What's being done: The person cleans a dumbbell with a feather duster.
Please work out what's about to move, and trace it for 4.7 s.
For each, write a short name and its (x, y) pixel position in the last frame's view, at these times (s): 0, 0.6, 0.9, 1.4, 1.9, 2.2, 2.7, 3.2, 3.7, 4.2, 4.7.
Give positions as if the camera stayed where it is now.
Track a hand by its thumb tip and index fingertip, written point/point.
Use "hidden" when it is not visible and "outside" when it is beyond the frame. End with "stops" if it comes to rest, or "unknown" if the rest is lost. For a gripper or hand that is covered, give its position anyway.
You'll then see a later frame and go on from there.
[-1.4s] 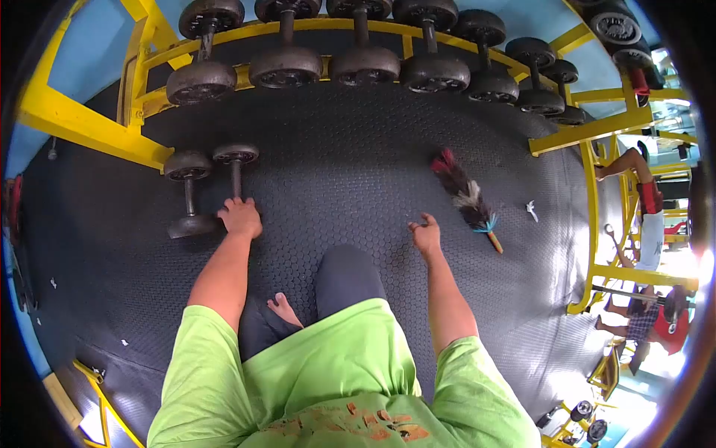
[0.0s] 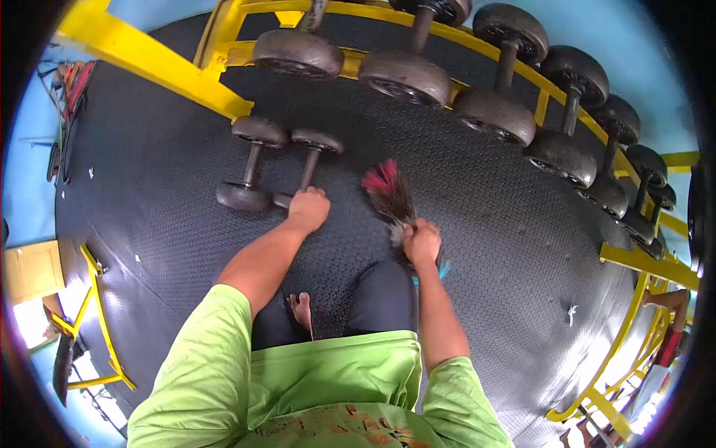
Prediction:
black dumbbell: (310, 170) (312, 184) (322, 195) (332, 211) (322, 207) (308, 221) (321, 210) (315, 225) (315, 234) (327, 226) (335, 231)
feather duster with pink tip: (405, 224) (417, 243) (422, 241) (376, 245) (340, 277) (346, 236) (367, 249) (366, 273) (388, 283) (403, 277) (390, 285)
left hand: (319, 208)/(319, 206) (315, 222)/(322, 206) (336, 229)/(338, 214) (330, 176)/(332, 181) (274, 163)/(305, 179) (271, 162)/(303, 172) (305, 167)/(314, 164) (331, 195)/(309, 175) (312, 265)/(312, 201) (349, 241)/(313, 171) (345, 265)/(326, 197)
right hand: (407, 227)/(416, 225) (417, 282)/(445, 278) (427, 287)/(434, 280) (406, 297)/(408, 283) (391, 321)/(384, 296) (384, 294)/(383, 270) (405, 306)/(404, 286) (410, 321)/(408, 300) (422, 326)/(425, 305) stops

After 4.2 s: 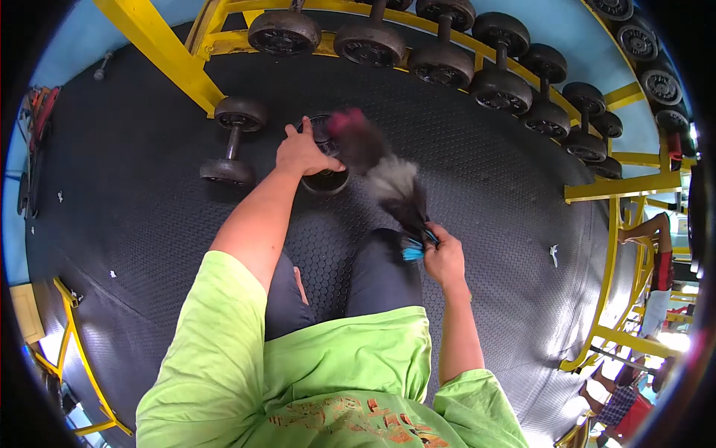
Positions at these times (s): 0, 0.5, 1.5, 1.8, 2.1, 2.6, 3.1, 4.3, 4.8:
black dumbbell: (321, 153) (328, 160) (327, 167) (323, 166) (326, 168) (341, 150) (328, 151) (367, 157) (369, 158)
feather duster with pink tip: (395, 187) (385, 199) (383, 173) (385, 186) (383, 195) (408, 200) (386, 191) (399, 216) (403, 215)
left hand: (340, 171)/(301, 120) (338, 201)/(312, 143) (337, 135)/(306, 119) (316, 179)/(300, 124) (311, 206)/(319, 143) (344, 159)/(320, 112) (333, 164)/(302, 125) (387, 173)/(346, 136) (380, 182)/(357, 130)
right hand: (427, 240)/(425, 225) (427, 245)/(423, 226) (419, 224)/(414, 204) (425, 235)/(418, 218) (422, 240)/(414, 215) (434, 251)/(432, 230) (412, 223)/(406, 205) (433, 246)/(425, 233) (437, 237)/(428, 221)

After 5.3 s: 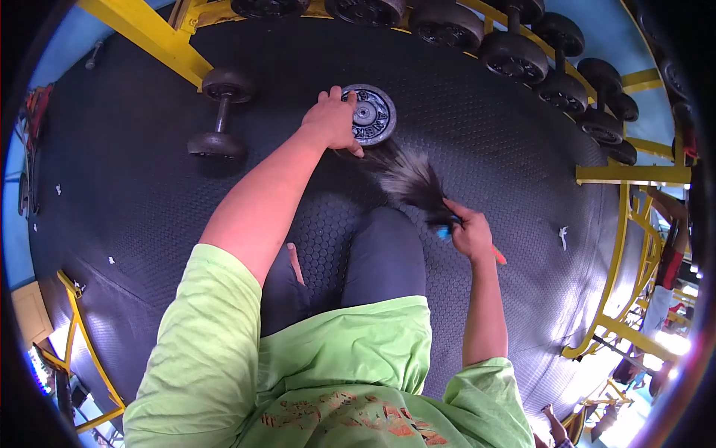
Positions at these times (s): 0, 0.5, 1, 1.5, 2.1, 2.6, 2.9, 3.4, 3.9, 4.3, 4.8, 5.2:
black dumbbell: (362, 120) (365, 123) (368, 123) (372, 124) (381, 159) (370, 178) (367, 180) (360, 177) (355, 153) (361, 153) (357, 152) (354, 150)
feather duster with pink tip: (416, 185) (405, 183) (413, 189) (413, 169) (444, 190) (431, 190) (441, 192) (402, 206) (396, 199) (391, 203) (386, 205) (387, 191)
left hand: (355, 152)/(348, 92) (365, 151)/(342, 115) (345, 153)/(363, 104) (359, 158)/(363, 106) (366, 142)/(361, 111) (361, 143)/(343, 133) (352, 142)/(333, 143) (333, 157)/(321, 165) (328, 134)/(302, 132) (331, 144)/(313, 133) (329, 139)/(312, 132) (326, 137)/(311, 132)
right hand: (457, 221)/(445, 196) (437, 209)/(428, 193) (447, 218)/(439, 203) (448, 206)/(439, 187) (468, 234)/(463, 216) (459, 240)/(453, 221) (463, 245)/(461, 226) (421, 257)/(423, 239) (425, 251)/(422, 231) (421, 252)/(417, 234) (423, 259)/(418, 239) (419, 240)/(417, 225)

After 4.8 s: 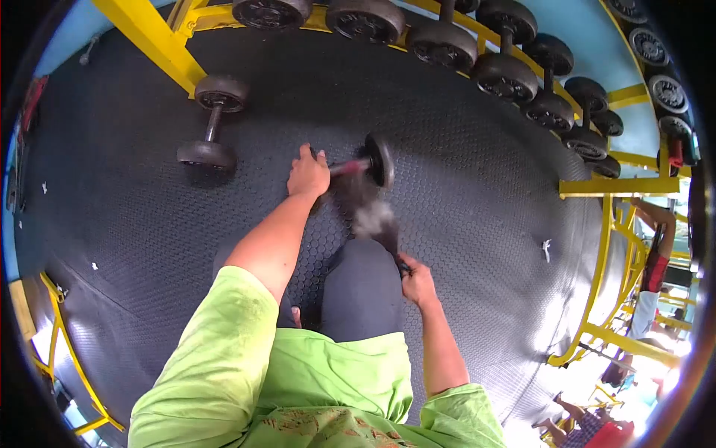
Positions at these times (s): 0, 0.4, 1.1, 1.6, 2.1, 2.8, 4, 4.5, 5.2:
black dumbbell: (348, 168) (345, 166) (349, 171) (348, 172) (347, 177) (351, 177) (351, 183) (350, 184) (360, 187)
feather duster with pink tip: (375, 221) (376, 207) (363, 219) (380, 232) (385, 203) (380, 216) (395, 235) (416, 248) (444, 228)
left hand: (321, 154)/(304, 146) (318, 152)/(303, 146) (324, 155)/(305, 146) (322, 150)/(304, 147) (321, 165)/(299, 161) (328, 167)/(305, 170) (328, 194)/(306, 173) (327, 191)/(308, 168) (332, 188)/(325, 153)
right hand: (412, 274)/(407, 254) (408, 256)/(405, 241) (399, 257)/(393, 243) (412, 266)/(406, 252) (419, 241)/(415, 228) (419, 255)/(412, 238) (411, 289)/(411, 273) (444, 303)/(443, 288) (475, 282)/(474, 267)

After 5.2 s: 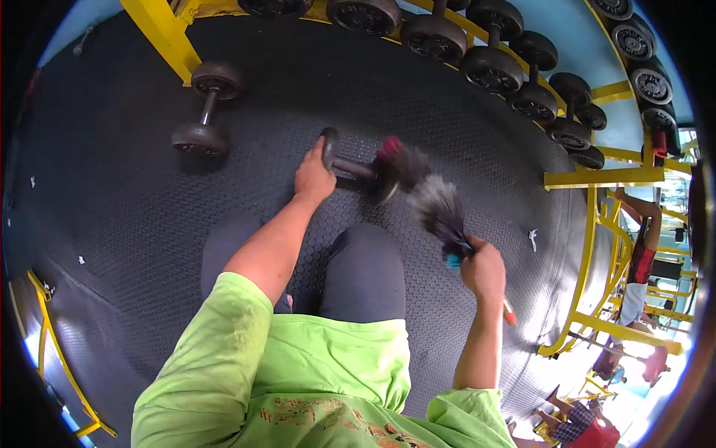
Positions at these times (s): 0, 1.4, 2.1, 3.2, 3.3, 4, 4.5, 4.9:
black dumbbell: (355, 169) (349, 167) (336, 173) (329, 165) (327, 169) (339, 162) stops
feather duster with pink tip: (437, 205) (408, 241) (407, 226) (390, 175) (389, 192) (414, 208) (380, 184) (412, 200)
left hand: (327, 170)/(320, 136) (352, 187)/(362, 161) (354, 183)/(357, 168) (350, 180)/(348, 153) (340, 182)/(340, 158) (324, 127)/(316, 135) (304, 123)/(302, 131) (310, 122)/(313, 129)
right hand: (470, 255)/(468, 242) (425, 293)/(424, 276) (422, 281)/(424, 262) (428, 232)/(421, 206) (435, 242)/(426, 218) (454, 255)/(449, 235) (426, 237)/(419, 213) (455, 255)/(448, 231)

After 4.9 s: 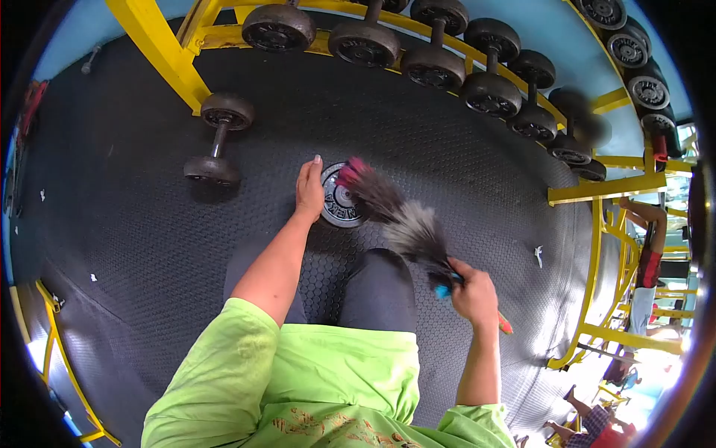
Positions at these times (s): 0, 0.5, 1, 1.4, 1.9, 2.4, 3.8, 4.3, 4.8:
black dumbbell: (345, 196) (346, 195) (347, 197) (347, 196) (342, 199) (350, 198) (336, 223) (319, 310) hidden
feather duster with pink tip: (415, 231) (420, 259) (414, 203) (421, 265) (406, 225) (434, 239) (421, 240) stops
left hand: (317, 158)/(320, 163) (308, 158)/(323, 164) (335, 170)/(318, 154) (338, 172)/(332, 166) (313, 145)/(327, 161) (356, 175)/(332, 163) (338, 221)/(315, 205) (278, 291)/(279, 303) unknown
right hand: (455, 282)/(449, 260) (470, 298)/(462, 279) (456, 248)/(447, 227) (471, 297)/(462, 279) (454, 273)/(445, 253) (437, 284)/(441, 268) (321, 211)/(312, 218) (307, 297)/(316, 283) unknown

